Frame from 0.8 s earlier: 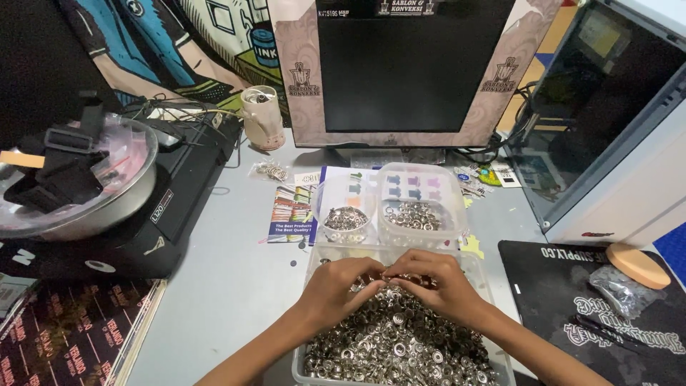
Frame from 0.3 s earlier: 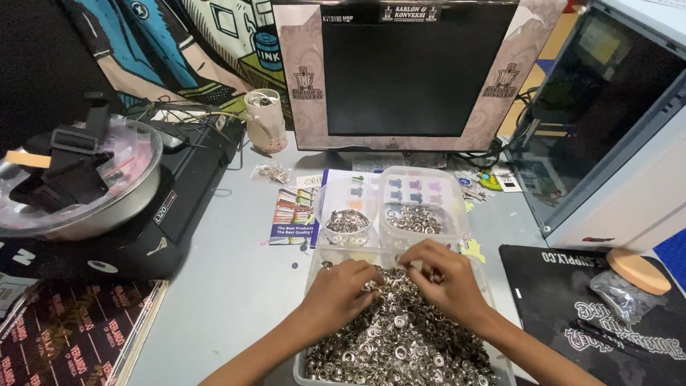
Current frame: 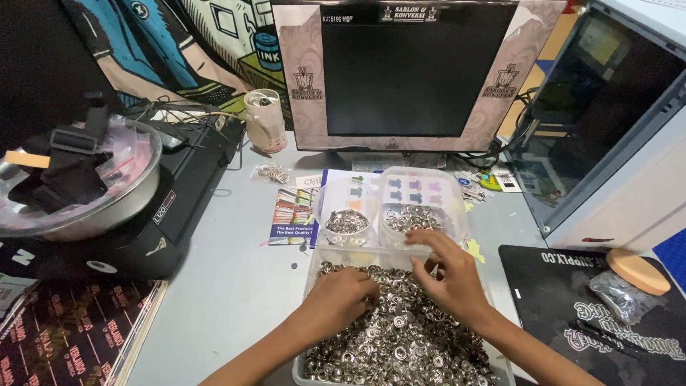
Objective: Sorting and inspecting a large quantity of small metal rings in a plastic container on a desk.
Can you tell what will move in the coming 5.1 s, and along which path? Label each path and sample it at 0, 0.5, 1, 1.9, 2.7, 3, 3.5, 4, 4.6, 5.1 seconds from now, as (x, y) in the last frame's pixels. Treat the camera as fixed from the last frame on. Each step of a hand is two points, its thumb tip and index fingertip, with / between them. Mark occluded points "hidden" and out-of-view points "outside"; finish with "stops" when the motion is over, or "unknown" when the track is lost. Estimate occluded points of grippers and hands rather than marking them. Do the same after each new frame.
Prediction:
small metal ring: hidden hidden hidden hidden (384, 289) (386, 286) (381, 285) (406, 260) hidden hidden
left hand: (370, 305)/(374, 300) (371, 312)/(377, 307) (383, 300)/(378, 291) (386, 302)/(383, 282) (380, 296)/(385, 288) (383, 292)/(389, 282) (385, 295)/(387, 272) (386, 319)/(387, 303) (384, 356)/(398, 297) outside/(352, 335)
right hand: (412, 261)/(406, 243) (403, 296)/(392, 290) (394, 299)/(380, 286) (392, 300)/(383, 290) (418, 255)/(413, 226) (407, 268)/(403, 254) (393, 298)/(380, 286) (412, 266)/(405, 260) (411, 308)/(400, 283) (413, 346)/(417, 331)

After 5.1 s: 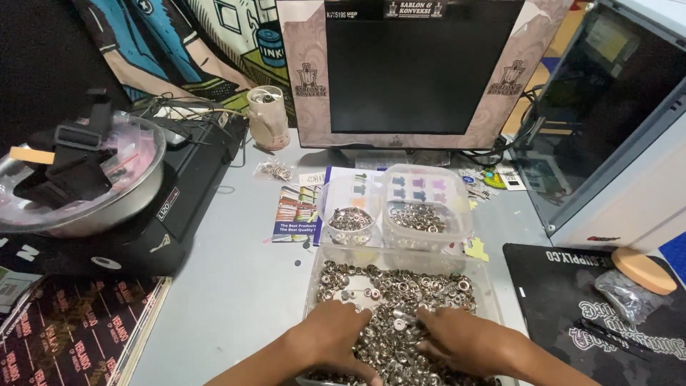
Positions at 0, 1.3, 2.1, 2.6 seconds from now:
left hand: outside/(355, 334) (354, 287)/(378, 274) (363, 297)/(379, 292) (362, 295)/(377, 287)
right hand: (416, 345)/(421, 330) (391, 313)/(380, 302) (402, 321)/(394, 316) (402, 329)/(398, 327)

